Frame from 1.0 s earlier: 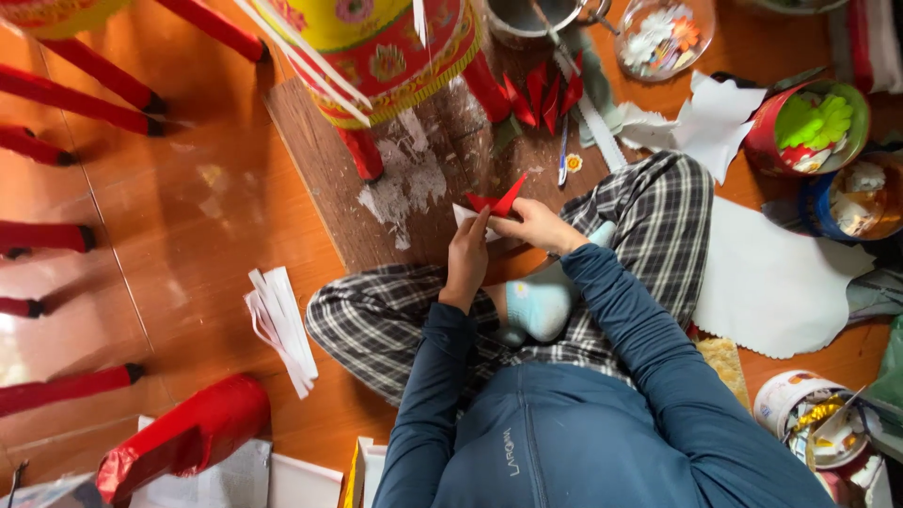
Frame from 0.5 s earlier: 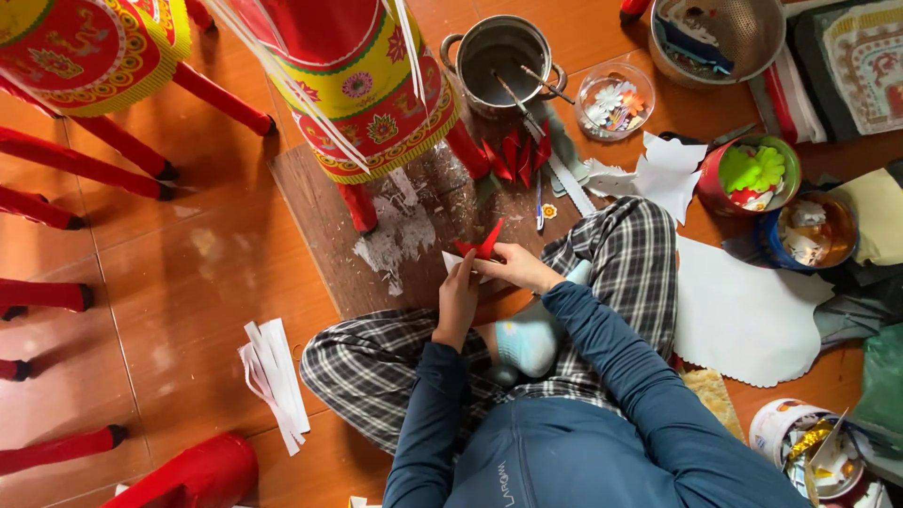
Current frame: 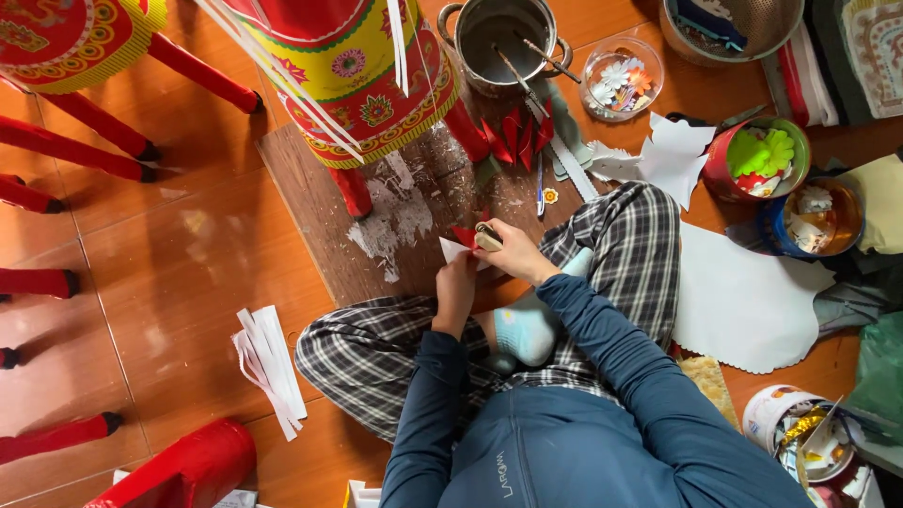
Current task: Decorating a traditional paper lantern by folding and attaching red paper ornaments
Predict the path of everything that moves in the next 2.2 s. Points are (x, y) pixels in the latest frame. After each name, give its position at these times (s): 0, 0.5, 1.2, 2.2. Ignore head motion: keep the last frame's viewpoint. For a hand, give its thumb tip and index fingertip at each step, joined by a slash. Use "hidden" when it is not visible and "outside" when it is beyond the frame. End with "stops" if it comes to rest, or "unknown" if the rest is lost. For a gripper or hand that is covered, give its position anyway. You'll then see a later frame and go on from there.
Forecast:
folded red paper ornament: (480, 234) (515, 116) (516, 135) (516, 135)
cream stapler: (487, 240) (512, 148) (503, 204) (521, 202)
flat red paper cutout: (461, 234) (461, 234) (461, 234) (470, 254)
white paper cutout: (453, 250) (464, 254) (472, 260) (482, 272)
left hand: (477, 261)/(473, 256) (452, 251)/(450, 247) (460, 255)/(455, 244) (469, 276)/(474, 260)
right hand: (468, 255)/(475, 230) (525, 155)/(516, 130) (505, 215)/(503, 192) (483, 250)/(483, 221)

